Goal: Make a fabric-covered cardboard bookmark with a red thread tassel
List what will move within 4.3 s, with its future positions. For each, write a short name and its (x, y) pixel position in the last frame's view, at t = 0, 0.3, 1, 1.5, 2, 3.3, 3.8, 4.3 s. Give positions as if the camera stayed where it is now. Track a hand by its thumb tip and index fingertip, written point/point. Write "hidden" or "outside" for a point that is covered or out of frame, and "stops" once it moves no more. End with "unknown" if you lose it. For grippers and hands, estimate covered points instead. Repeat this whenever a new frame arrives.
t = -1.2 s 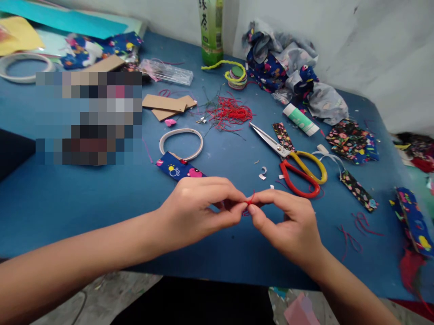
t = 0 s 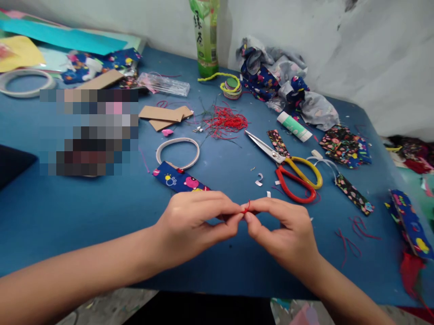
small red thread tassel: (245, 211) (246, 213) (244, 209) (242, 213) (241, 215) (241, 220) stops
left hand: (241, 210)/(243, 217) (241, 212)/(243, 219) (237, 206)/(244, 215) (238, 214)/(243, 217) (235, 215)/(238, 219) (236, 221)/(233, 224) (237, 220)/(236, 227) (234, 217)/(237, 227)
right hand: (248, 212)/(242, 213) (250, 214)/(242, 215) (251, 211)/(240, 213) (248, 215)/(243, 219) (246, 217)/(241, 219) (250, 221)/(241, 220) (246, 220)/(240, 218) (244, 224)/(238, 224)

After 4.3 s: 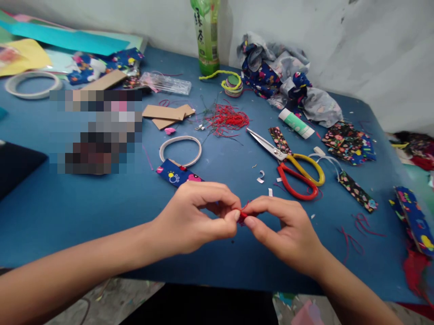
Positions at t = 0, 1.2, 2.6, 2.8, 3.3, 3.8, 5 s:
left hand: (236, 213)/(239, 222) (241, 218)/(241, 223) (241, 213)/(243, 216) (239, 212)/(243, 215) (240, 214)/(237, 218) (239, 212)/(240, 218) (247, 215)/(245, 216)
right hand: (245, 219)/(240, 219) (249, 217)/(246, 226) (250, 215)/(245, 219) stops

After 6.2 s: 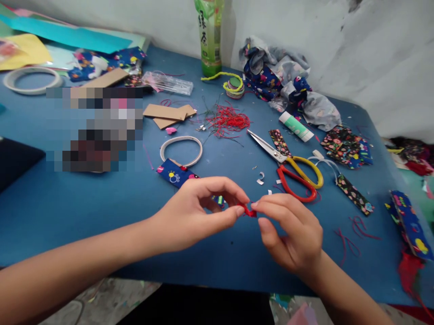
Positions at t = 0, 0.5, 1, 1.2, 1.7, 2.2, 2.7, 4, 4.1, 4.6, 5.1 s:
small red thread tassel: (249, 211) (249, 212) (252, 214) (251, 214) (247, 214) (251, 221) (251, 217) (247, 221) (248, 218) (251, 214) (249, 214)
left hand: (243, 210)/(246, 208) (244, 211)/(248, 211) (248, 213)/(250, 213) (246, 215)/(250, 213) (246, 215)/(247, 218) (254, 221)/(252, 226) (253, 229)/(253, 225) (253, 215)/(249, 231) (249, 208)/(250, 219) (243, 212)/(248, 215) (241, 211)/(246, 215)
right hand: (260, 216)/(251, 209) (252, 217)/(249, 214) (255, 213)/(251, 220) (254, 211)/(251, 218) (253, 216)/(251, 217) (252, 223)/(255, 226) (256, 224)/(253, 226) (251, 220)/(248, 217) (251, 217)/(250, 218) (252, 216)/(250, 216) (251, 217)/(249, 214)

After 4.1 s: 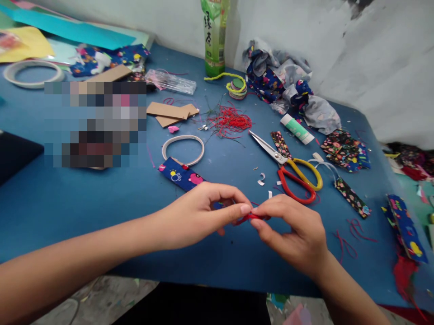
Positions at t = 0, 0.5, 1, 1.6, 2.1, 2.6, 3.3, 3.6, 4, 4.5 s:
small red thread tassel: (250, 218) (253, 214) (251, 214) (250, 215) (251, 216) (246, 217) (248, 220) (248, 211) (251, 206) (251, 207)
left hand: (252, 208)/(252, 219) (245, 212)/(250, 215) (244, 211)/(248, 215) (243, 213)/(247, 220) (244, 216)/(253, 218) (242, 216)/(250, 218) (242, 219)/(247, 224) (245, 213)/(244, 214) (243, 210)/(246, 211) (241, 210)/(247, 211)
right hand: (253, 217)/(252, 218) (254, 216)/(252, 216) (252, 217)/(251, 214) (252, 218)/(251, 215) (253, 219)/(253, 217) (251, 220)/(249, 216) (252, 223)/(246, 216) (253, 218)/(251, 215) (255, 212)/(252, 212) (254, 210)/(251, 209)

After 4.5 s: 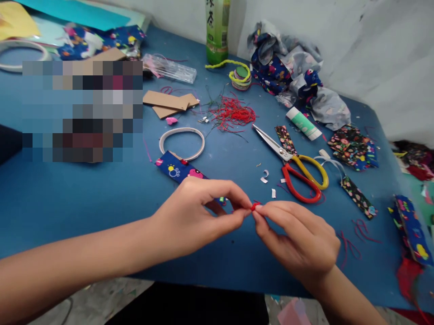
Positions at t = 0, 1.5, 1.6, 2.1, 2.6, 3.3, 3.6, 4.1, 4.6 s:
left hand: (244, 210)/(251, 212) (243, 214)/(249, 218) (244, 214)/(248, 218) (250, 216)/(244, 232) (246, 216)/(244, 223) (250, 213)/(248, 211) (246, 214)/(246, 215) (242, 214)/(241, 219) (249, 215)/(256, 213)

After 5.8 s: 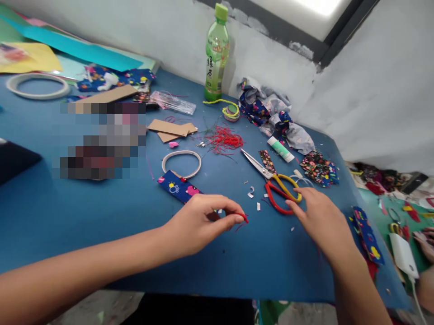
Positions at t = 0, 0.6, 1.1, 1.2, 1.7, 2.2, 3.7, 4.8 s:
small red thread tassel: (243, 218) (237, 200) (230, 192) (230, 193) (229, 198) (226, 197) (223, 198) (222, 199)
scissors with red and yellow handles: (269, 176) (275, 174) (275, 204) (275, 206) (270, 208) (270, 207) (270, 210) (273, 211)
left hand: (242, 216)/(243, 222) (236, 199)/(238, 204) (227, 191)/(232, 195) (228, 194)/(232, 196) (230, 200)/(228, 206) (227, 204)/(234, 205) (226, 204)/(233, 205) (231, 203)/(234, 207)
right hand: (287, 197)/(290, 190) (283, 191)/(286, 183) (274, 217)/(284, 196) (275, 217)/(284, 196) (275, 214)/(280, 199) (274, 213)/(280, 199) (271, 219)/(280, 202) (273, 220)/(282, 202)

